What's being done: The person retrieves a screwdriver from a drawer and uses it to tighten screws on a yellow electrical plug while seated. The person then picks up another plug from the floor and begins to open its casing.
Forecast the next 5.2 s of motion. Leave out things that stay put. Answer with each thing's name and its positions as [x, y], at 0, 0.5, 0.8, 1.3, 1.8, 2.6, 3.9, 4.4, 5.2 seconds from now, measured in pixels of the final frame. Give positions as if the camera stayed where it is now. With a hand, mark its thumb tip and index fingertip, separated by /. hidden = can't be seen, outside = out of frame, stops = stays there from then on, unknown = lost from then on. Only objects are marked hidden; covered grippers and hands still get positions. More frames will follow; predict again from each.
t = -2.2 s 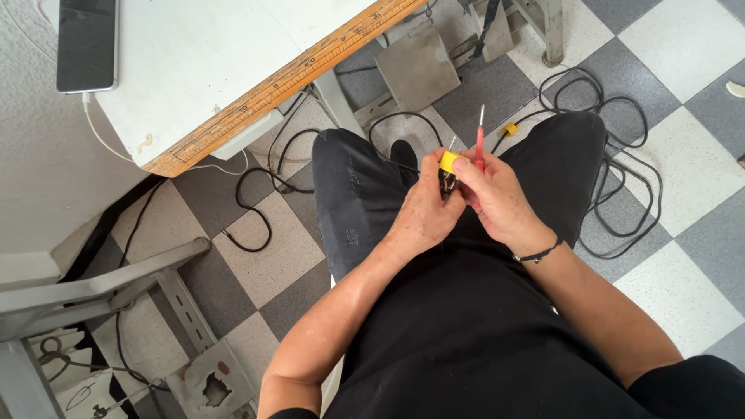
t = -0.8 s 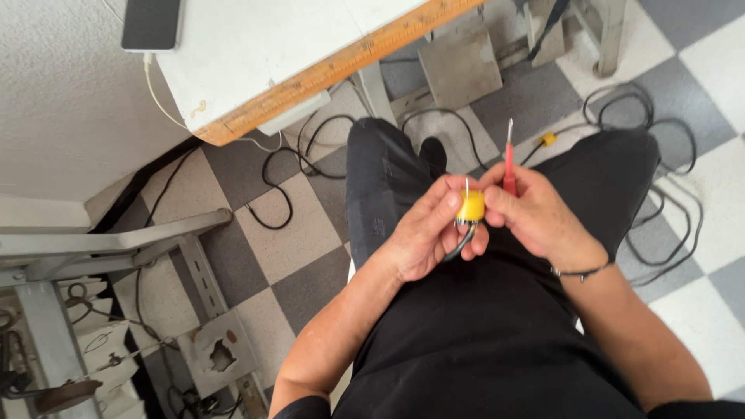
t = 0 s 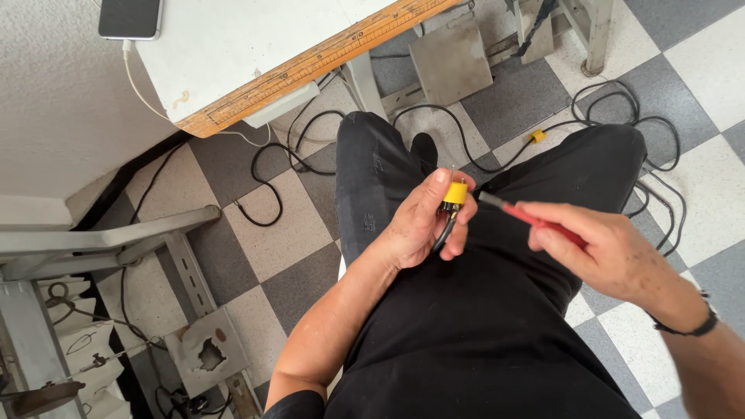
red-handled screwdriver: [532, 220] [517, 216] [511, 214] [501, 215] [499, 225] [499, 231] [511, 227] [494, 225] [517, 227]
long black power cable: [443, 236] [452, 216] [454, 216] [450, 219] [409, 227] stops
left hand: [445, 168]/[473, 189] [447, 165]/[476, 187] [451, 167]/[472, 190] [457, 173]/[479, 189] [449, 178]/[469, 198] [444, 180]/[466, 198] [439, 174]/[462, 197] [443, 178]/[462, 195] [436, 175]/[465, 203]
right hand: [541, 239]/[521, 208] [534, 219]/[526, 213] [534, 216]/[522, 211] [552, 207]/[511, 213] [553, 216]/[492, 218] [511, 237]/[486, 223] [515, 216]/[487, 208] [508, 223]/[479, 222] [556, 203]/[494, 215]

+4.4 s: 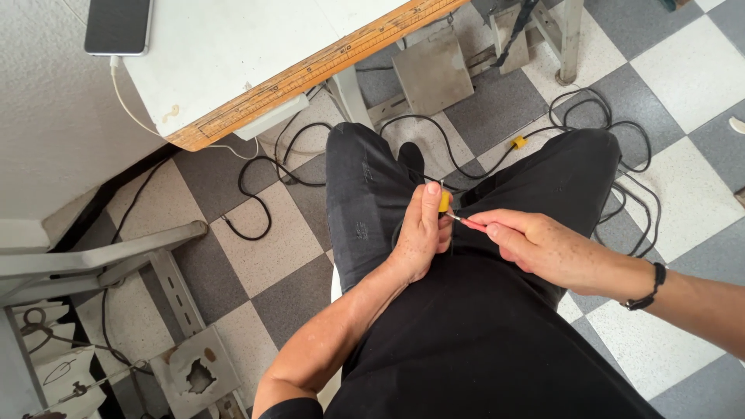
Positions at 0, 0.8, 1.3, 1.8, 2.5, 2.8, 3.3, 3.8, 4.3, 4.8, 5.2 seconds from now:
red-handled screwdriver: [481, 227] [503, 228] [471, 235] [477, 243] [477, 233] [485, 233] [462, 235] [470, 237] [488, 234] [491, 231] [483, 237]
yellow plug insert with prongs: [443, 203] [440, 204] [439, 215] [438, 216] [440, 212] [436, 211] stops
left hand: [430, 183]/[449, 199] [423, 180]/[452, 207] [425, 191]/[448, 219] [424, 194]/[447, 216] [424, 191]/[450, 217] [420, 188]/[445, 214] [419, 192]/[444, 218] [415, 193]/[440, 213] [417, 191]/[443, 209] [421, 191]/[446, 216] [416, 192]/[441, 217]
right hand: [494, 224]/[467, 224] [539, 203]/[480, 216] [536, 239]/[472, 232] [487, 252]/[462, 234] [494, 240]/[491, 239] [520, 217]/[464, 226] [512, 236]/[463, 231] [476, 244]/[453, 228] [484, 240]/[469, 225] [505, 219]/[479, 224] [510, 220]/[462, 229]

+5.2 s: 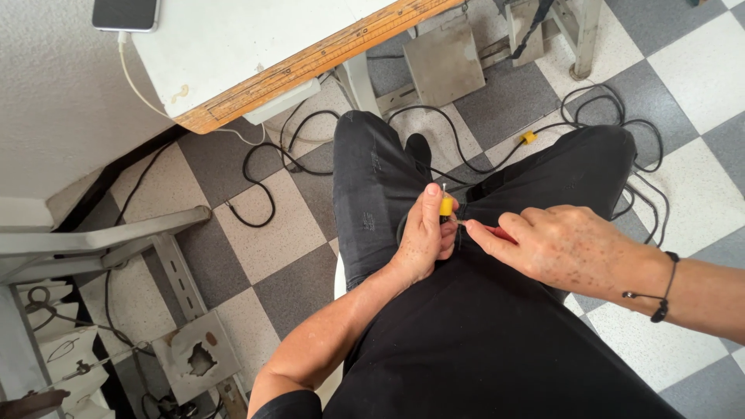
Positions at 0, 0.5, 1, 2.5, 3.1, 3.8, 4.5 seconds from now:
red-handled screwdriver: [498, 233] [475, 233] [495, 223] outside stops
yellow plug insert with prongs: [446, 207] [448, 212] [437, 202] [406, 140] [354, 99] [363, 142] [469, 162]
long black power cable: [400, 229] [401, 230] [456, 181] [406, 183] [385, 160] [467, 107] [531, 115]
left hand: [431, 184]/[454, 210] [434, 187]/[453, 214] [423, 174]/[453, 204] [389, 133]/[400, 116] [324, 95]/[341, 66] [344, 127]/[364, 147] [497, 170]/[484, 160]
right hand: [526, 216]/[477, 224] [498, 250]/[473, 229] [495, 238]/[471, 213] [396, 64]/[386, 47] [428, 194]/[419, 150] [531, 71]/[526, 71] [502, 158]/[485, 158]

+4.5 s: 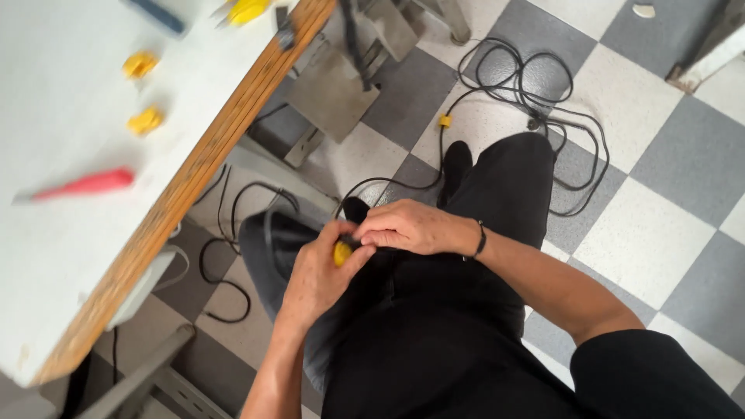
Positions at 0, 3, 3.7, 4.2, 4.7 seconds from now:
yellow plug insert with prongs: [342, 251] hidden hidden outside [260, 307]
yellow plug casing: [445, 121] [304, 236] [402, 190] [361, 200] [315, 222]
long black power cable: [378, 179] outside [175, 226] [233, 297] [193, 290]
right hand: [367, 237]/[358, 236] [330, 196]/[296, 216] [416, 162]/[380, 152] [387, 181]/[350, 181] [328, 233]/[326, 178]

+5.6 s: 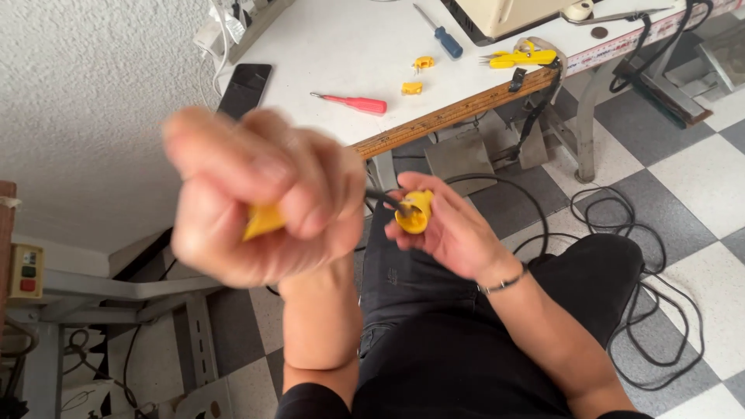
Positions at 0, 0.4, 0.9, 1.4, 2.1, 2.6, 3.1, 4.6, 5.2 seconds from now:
yellow plug insert with prongs: [264, 219] [428, 163] [446, 242] [455, 265] [455, 267] [460, 265] [480, 281] [471, 279] [470, 281]
yellow plug casing: [413, 212] [474, 193] [478, 241] [489, 256] [496, 266] [498, 263] [504, 268] [498, 280] [492, 273]
long black power cable: [387, 199] [450, 178] [462, 242] [476, 259] [477, 263] [487, 260] [496, 268] [468, 240] [467, 237]
left hand: [258, 176]/[259, 209] [414, 128]/[439, 133] [425, 217]/[447, 212] [475, 278]/[465, 241] [477, 284]/[467, 245] [477, 284]/[465, 241] [496, 304]/[487, 268] [481, 295]/[473, 258] [486, 294]/[483, 246]
right hand: [436, 198]/[402, 180] [484, 210]/[477, 168] [489, 251]/[476, 219] [500, 260]/[478, 231] [510, 264]/[484, 241] [500, 280]/[488, 245] [499, 283]/[491, 248] [499, 296]/[498, 258] [499, 291]/[491, 250]

